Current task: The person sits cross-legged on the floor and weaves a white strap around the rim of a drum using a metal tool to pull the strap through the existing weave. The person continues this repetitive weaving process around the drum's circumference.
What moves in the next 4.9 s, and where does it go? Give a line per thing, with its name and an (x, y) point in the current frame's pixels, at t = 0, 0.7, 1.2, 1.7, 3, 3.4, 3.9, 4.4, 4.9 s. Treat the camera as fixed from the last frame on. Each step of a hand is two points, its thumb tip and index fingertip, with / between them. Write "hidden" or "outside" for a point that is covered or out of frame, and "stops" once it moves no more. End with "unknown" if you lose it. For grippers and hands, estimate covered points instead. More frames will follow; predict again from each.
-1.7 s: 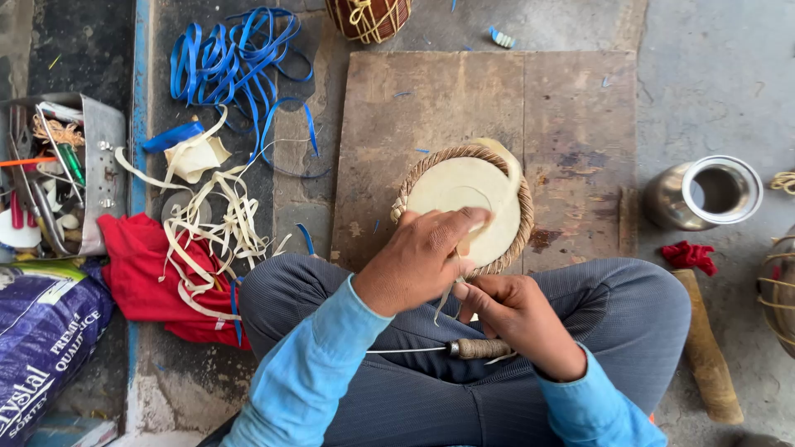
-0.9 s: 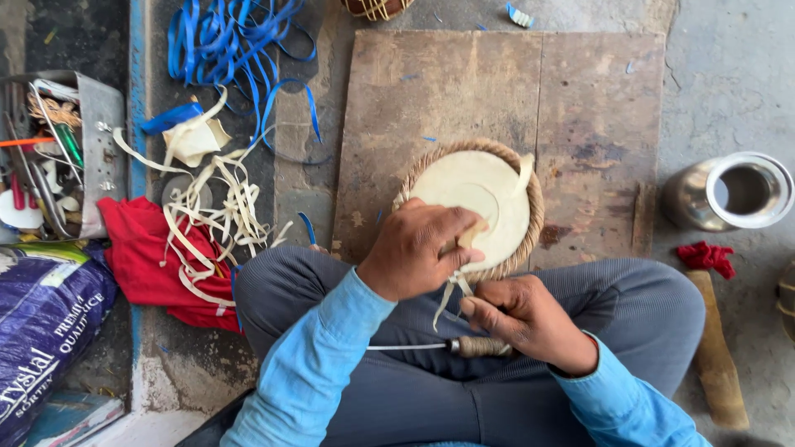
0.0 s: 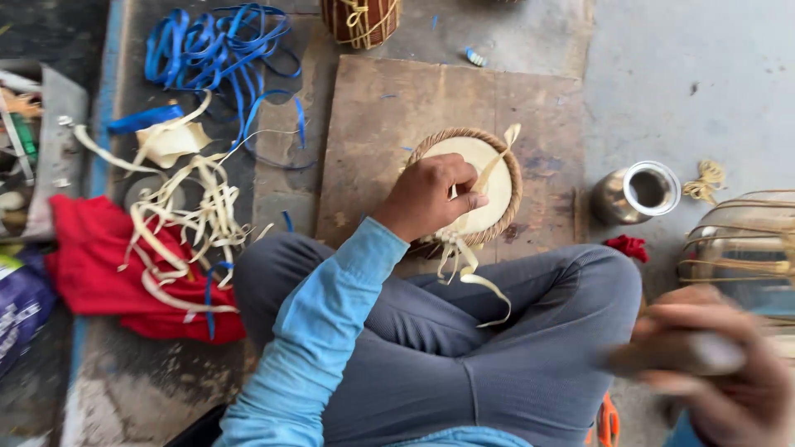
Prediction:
small red-brown drum with braided rim: (462, 186) (467, 193) (466, 197) (469, 196) (478, 194) (477, 192) (476, 190) (476, 202) (491, 200)
long metal awl with wooden handle: (627, 359) (594, 246) (544, 208) (621, 262) (629, 332) (563, 382) (516, 359) (513, 352) (513, 352)
white rawhide strap: (496, 161) (481, 182) (474, 181) (475, 168) (477, 173) (473, 171) (466, 170) (487, 288) (523, 291)
left hand: (486, 202)/(461, 193) (483, 192)/(475, 182) (482, 195)/(473, 180) (484, 185)/(478, 168) (488, 184)/(477, 171) (485, 183)/(474, 169) (478, 181)/(468, 167) (537, 281)/(523, 255) (513, 247)/(517, 245)
right hand: (643, 371)/(649, 310) (789, 280)/(695, 243) (611, 203)/(623, 208) (687, 303)/(644, 251) (665, 394)/(636, 335) (578, 404)/(580, 370) (523, 382)/(526, 352) (560, 291)/(522, 291) (546, 343)/(530, 339)

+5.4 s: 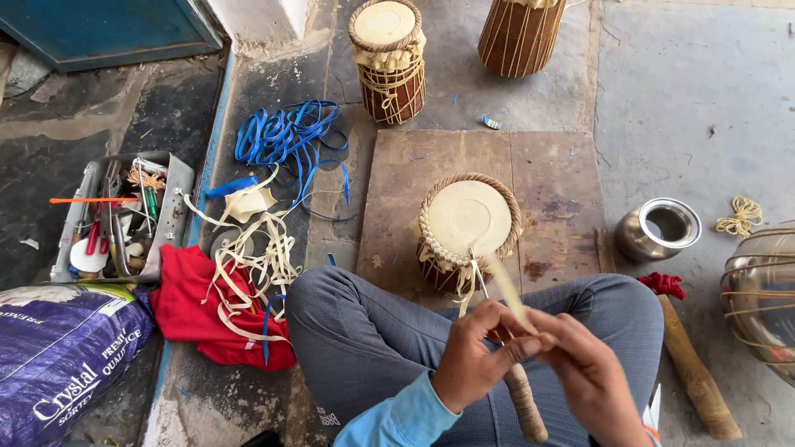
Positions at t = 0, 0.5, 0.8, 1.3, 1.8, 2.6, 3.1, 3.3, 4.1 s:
small red-brown drum with braided rim: (468, 227) (461, 224) (462, 222) (456, 221) (446, 223) (458, 222) (460, 220) (459, 216) (466, 225)
long metal awl with wooden handle: (509, 356) (498, 358) (488, 358) (484, 361) (550, 420) (459, 363) stops
white rawhide strap: (509, 296) (438, 222) (448, 227) (457, 231) (451, 212) (466, 228) (510, 341) (500, 337) (465, 299)
left hand: (535, 343)/(521, 331) (448, 255)/(437, 254) (448, 252)/(439, 246) (461, 261)/(455, 258) (440, 254)/(440, 249) (463, 258)/(452, 253) (460, 255)/(449, 246) (450, 256)/(452, 242) (456, 294)/(468, 257)
right hand: (546, 349)/(530, 316) (486, 367)/(502, 312) (471, 369)/(467, 331) (464, 373)/(473, 335) (572, 441)/(551, 412) (459, 281)/(465, 293) (580, 376)/(573, 387) (592, 381)/(602, 380) (469, 301)/(469, 314)

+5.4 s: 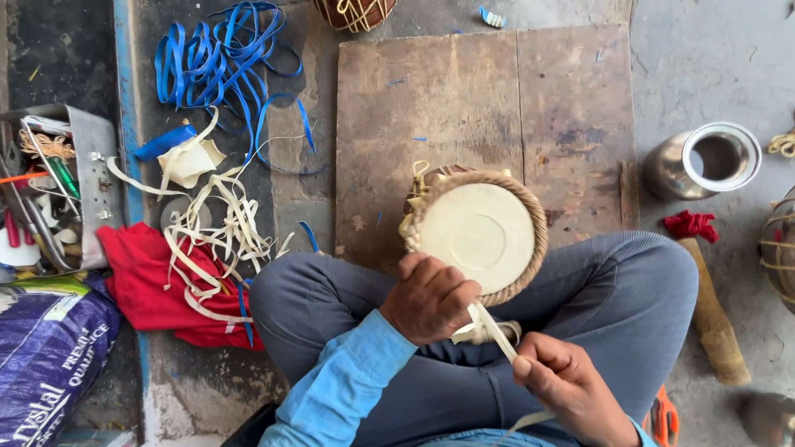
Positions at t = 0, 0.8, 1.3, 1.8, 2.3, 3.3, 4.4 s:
small red-brown drum with braided rim: (475, 236) (471, 223) (468, 219) (459, 235) (454, 229) (437, 223) (432, 202)
long metal awl with wooden handle: (464, 339) (464, 339) (464, 339) (464, 339) (464, 339) hidden (533, 271)
white rawhide strap: (503, 345) (524, 357) (498, 345) (491, 320) (490, 323) (390, 120) (400, 105)
white rawhide strap: (478, 330) (478, 330) (478, 330) (481, 306) (479, 310) (399, 127) (414, 112)
left hand: (471, 299)/(475, 288) (465, 291)/(465, 282) (467, 293)/(470, 269) (465, 297)/(467, 267) (460, 292)/(466, 273) (427, 157)/(420, 154) (436, 139)/(425, 138)
right hand: (522, 359)/(529, 380) (477, 310)/(499, 327) (472, 319)/(479, 303) (491, 314)/(488, 330) (488, 328)/(487, 351) (477, 357)/(470, 346) (529, 303)/(539, 252)

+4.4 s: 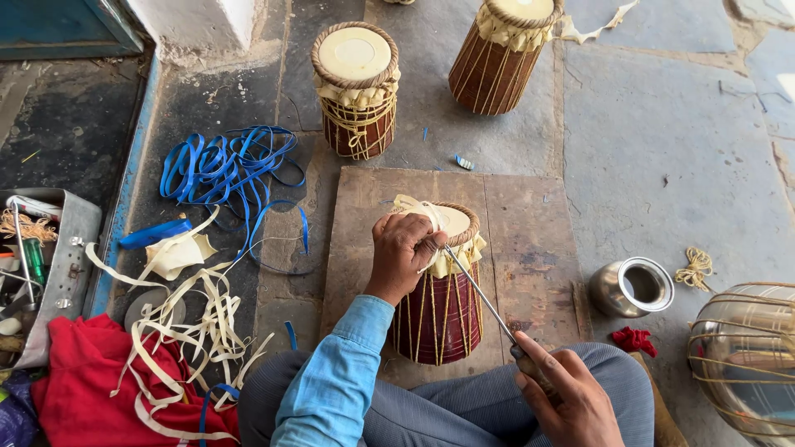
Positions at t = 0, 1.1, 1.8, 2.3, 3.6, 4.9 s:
small red-brown drum with braided rim: (436, 286) (434, 281) (443, 294) (466, 305) (464, 305) (469, 300)
long metal awl with wooden handle: (517, 349) (517, 330) (480, 336) (503, 393) stops
white rawhide strap: (416, 209) (414, 206) (426, 219) (451, 245) (447, 251) (456, 250)
white rawhide strap: (425, 215) (427, 214) (449, 236) (543, 310) (478, 320) (532, 295)
left hand: (445, 235)/(431, 235) (465, 255)/(431, 238) (470, 262)/(448, 253) (490, 313)/(491, 312) (501, 325)/(504, 310) (494, 321)/(478, 319)
right hand: (517, 378)/(520, 333) (539, 345)/(519, 317) (465, 369)/(480, 315) (543, 292)/(493, 313) (501, 335)/(515, 312) (514, 330)/(517, 313)

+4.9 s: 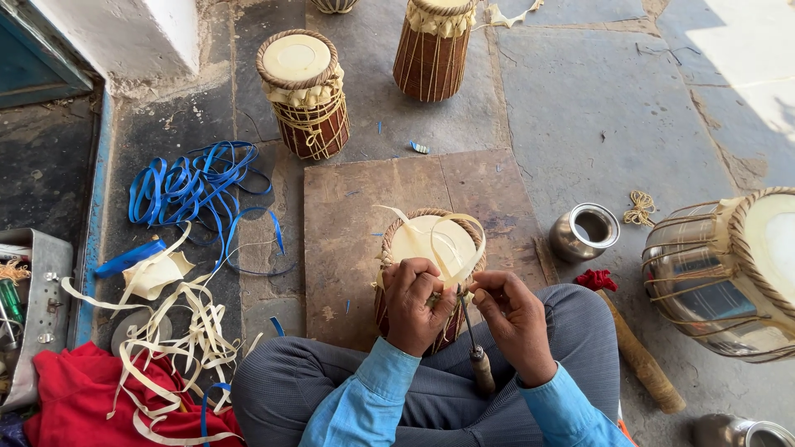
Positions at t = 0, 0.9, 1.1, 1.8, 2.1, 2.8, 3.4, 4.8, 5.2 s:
small red-brown drum with braided rim: (430, 273) (418, 270) (416, 261) (422, 293) (414, 283) (426, 273) (432, 276) stops
long metal awl with wooden handle: (476, 351) (464, 297) (471, 383) (446, 406) (446, 406) (446, 406) (446, 406) (574, 413) (588, 377)
white rawhide strap: (410, 231) (392, 201) (390, 184) (401, 248) (395, 245) (419, 248) (426, 250) (432, 259) (436, 255)
white rawhide strap: (472, 248) (435, 186) (422, 180) (473, 281) (459, 290) (470, 347) (485, 367) (496, 364) (496, 364)
left hand: (454, 288)/(440, 289) (425, 224)/(419, 226) (411, 212)/(405, 213) (444, 286)/(431, 263) (433, 282)/(429, 278) (443, 292)/(444, 281) (456, 314)/(458, 303) (450, 316)/(441, 314) (452, 329)/(447, 311)
right hand: (475, 294)/(476, 279) (461, 323)/(455, 291) (480, 397)/(466, 371) (487, 256)/(470, 270) (477, 266)/(474, 257) (486, 383)/(487, 381) (468, 364)/(483, 357) (601, 441)/(568, 401) (627, 413)/(599, 368)

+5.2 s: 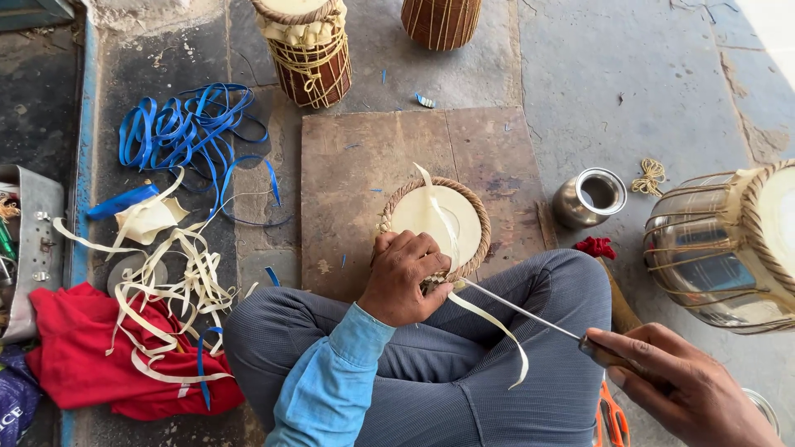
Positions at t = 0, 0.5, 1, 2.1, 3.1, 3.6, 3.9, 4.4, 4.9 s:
small red-brown drum with braided rim: (435, 233) (431, 232) (430, 225) (411, 223) (413, 228) (431, 240) (424, 236) (444, 237) (437, 234)
long metal awl with wooden handle: (584, 343) (583, 323) (565, 281) (492, 317) (523, 418) (523, 418) (523, 418) (523, 418) (566, 376)
white rawhide strap: (440, 214) (443, 214) (441, 206) (425, 194) (447, 274) (464, 292) (513, 316) (450, 245) (433, 240)
left hand: (450, 289)/(447, 271) (454, 290)/(451, 271) (455, 280)/(452, 263) (439, 253)/(438, 235) (437, 256)/(442, 237) (455, 281)/(462, 265) (446, 270)/(448, 256) (481, 286)/(476, 255) (461, 264)/(458, 258)
right hand: (615, 378)/(593, 335) (630, 368)/(589, 319) (626, 329)/(583, 285) (526, 338)/(503, 315) (464, 285)/(451, 290) (467, 285)/(461, 297) (573, 369)/(558, 364) (478, 277)/(471, 268) (483, 336)/(477, 318)

